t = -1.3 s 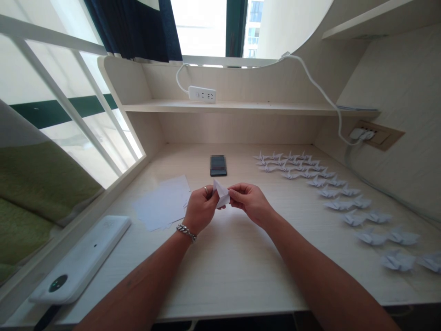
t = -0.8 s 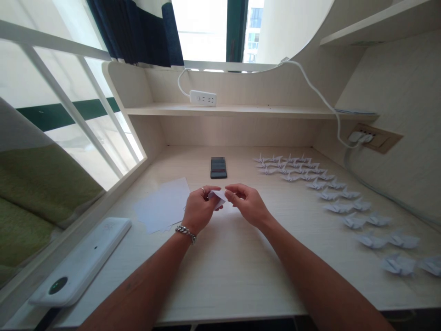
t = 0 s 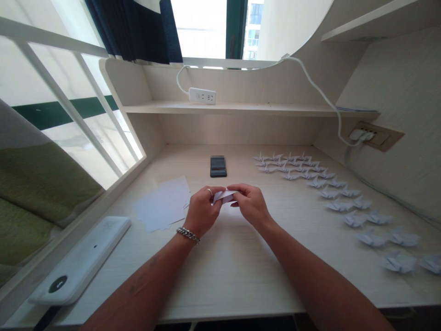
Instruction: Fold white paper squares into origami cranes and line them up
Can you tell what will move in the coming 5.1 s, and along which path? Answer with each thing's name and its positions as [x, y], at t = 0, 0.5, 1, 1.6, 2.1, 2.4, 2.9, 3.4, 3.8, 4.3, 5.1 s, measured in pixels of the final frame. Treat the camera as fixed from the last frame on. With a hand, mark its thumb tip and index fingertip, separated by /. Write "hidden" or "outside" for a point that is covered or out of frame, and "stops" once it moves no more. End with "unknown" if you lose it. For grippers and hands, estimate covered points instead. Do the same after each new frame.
left hand: [220, 198]/[225, 190] [225, 198]/[227, 189] [223, 198]/[221, 191] [224, 191]/[219, 187] [226, 194]/[226, 188] [225, 194]/[227, 189] [223, 194]/[227, 186] [230, 197]/[227, 185] [231, 201]/[229, 187] [230, 199]/[227, 184] [228, 194]/[226, 191]
right hand: [233, 195]/[225, 189] [232, 191]/[226, 186] [228, 197]/[222, 189] [224, 191]/[222, 189] [226, 193]/[223, 189] [224, 196]/[223, 191] [225, 196]/[223, 190] [230, 193]/[227, 188] [227, 192]/[226, 190] stops

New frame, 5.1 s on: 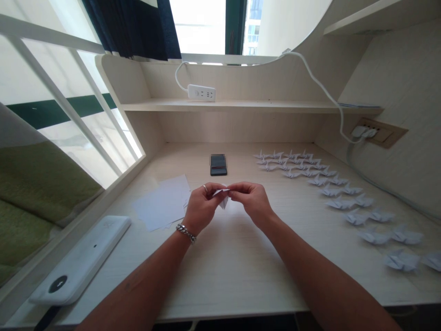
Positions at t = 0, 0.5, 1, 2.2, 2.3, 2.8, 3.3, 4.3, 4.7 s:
partly folded white origami paper: [224, 197] [222, 194] [225, 198] [228, 189] [229, 190] [229, 192] [227, 193] [231, 205] [232, 208]
left hand: [228, 192]/[227, 190] [228, 189]/[226, 193] [232, 193]/[229, 200] [223, 188]/[227, 185] [225, 189]/[228, 185] [228, 191]/[231, 189] [230, 192]/[228, 192] [236, 203]/[232, 208] [237, 204]/[232, 211]

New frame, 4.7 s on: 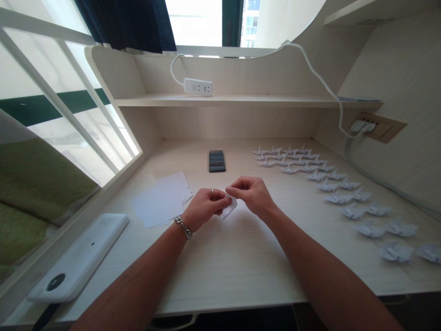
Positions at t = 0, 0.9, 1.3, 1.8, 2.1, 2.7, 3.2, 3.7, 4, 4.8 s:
partly folded white origami paper: [229, 204] [223, 190] [224, 191] [227, 188] [228, 187] [238, 179] [229, 185] [232, 184] [225, 193] [224, 191]
left hand: [235, 200]/[230, 207] [226, 187]/[224, 190] [227, 187]/[222, 187] [228, 188]/[222, 182] [229, 191]/[223, 182] [232, 195]/[224, 183] [235, 194]/[225, 182] [228, 189]/[222, 177] [224, 190]/[223, 187] [227, 190]/[226, 194]
right hand: [227, 190]/[229, 192] [224, 189]/[225, 189] [223, 189]/[226, 190] [225, 186]/[227, 187] [227, 184]/[229, 184] [236, 175]/[238, 175] [227, 181]/[229, 182] [229, 183]/[231, 182] [230, 187]/[224, 186] [223, 190]/[227, 191]

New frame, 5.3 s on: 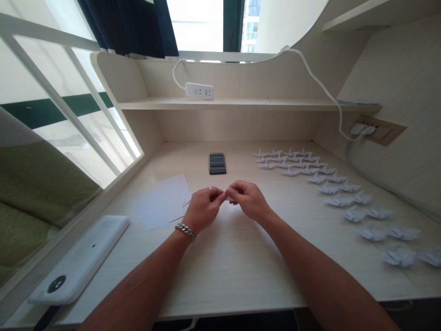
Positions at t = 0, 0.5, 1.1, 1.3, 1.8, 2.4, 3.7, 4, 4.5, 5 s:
partly folded white origami paper: [226, 196] [234, 188] [226, 190] [225, 189] [226, 190] [226, 191] [230, 182] [229, 183] [227, 183] [227, 189]
left hand: [227, 194]/[227, 200] [213, 184]/[213, 193] [222, 188]/[219, 193] [223, 187]/[219, 192] [224, 187]/[220, 191] [224, 189]/[221, 193] [228, 193]/[224, 191] [226, 192]/[223, 191] [225, 191]/[221, 189] [226, 192]/[225, 188]
right hand: [226, 191]/[227, 195] [234, 181]/[235, 186] [230, 188]/[228, 184] [232, 188]/[227, 182] [231, 189]/[227, 183] [231, 190]/[228, 183] [229, 185]/[230, 186] [229, 186]/[230, 186] [228, 189]/[228, 190] [227, 188]/[226, 189]

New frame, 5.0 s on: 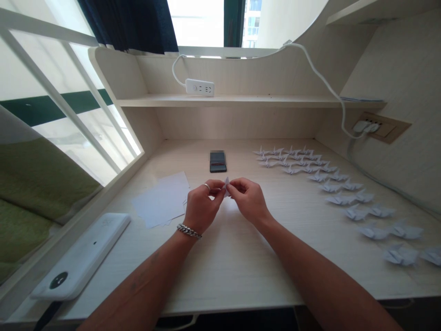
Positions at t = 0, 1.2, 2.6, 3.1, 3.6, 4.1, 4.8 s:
partly folded white origami paper: [227, 187] [229, 185] [228, 200] [221, 193] [222, 194] [221, 196] [221, 188]
left hand: [226, 190]/[225, 186] [229, 189]/[226, 185] [231, 195]/[225, 188] [224, 189]/[220, 194] [222, 185]/[218, 188] [220, 184]/[220, 193] [225, 187]/[223, 190]
right hand: [227, 186]/[226, 187] [229, 182]/[229, 184] [226, 188]/[227, 192] [220, 193]/[223, 196] [218, 196]/[223, 203] [217, 200]/[223, 204] [220, 188]/[223, 195]

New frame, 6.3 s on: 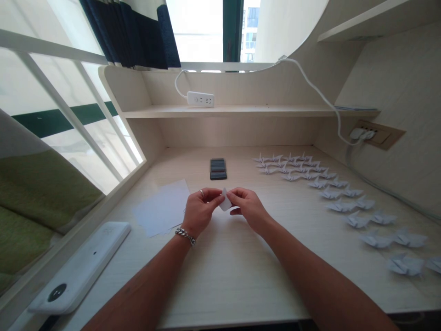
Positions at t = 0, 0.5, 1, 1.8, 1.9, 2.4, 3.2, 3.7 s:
left hand: [226, 197]/[222, 193] [226, 197]/[222, 193] [226, 198]/[222, 197] [227, 205]/[232, 203] [228, 204]/[233, 203] [226, 202]/[229, 206] [227, 196]/[222, 198] [230, 202]/[224, 197]

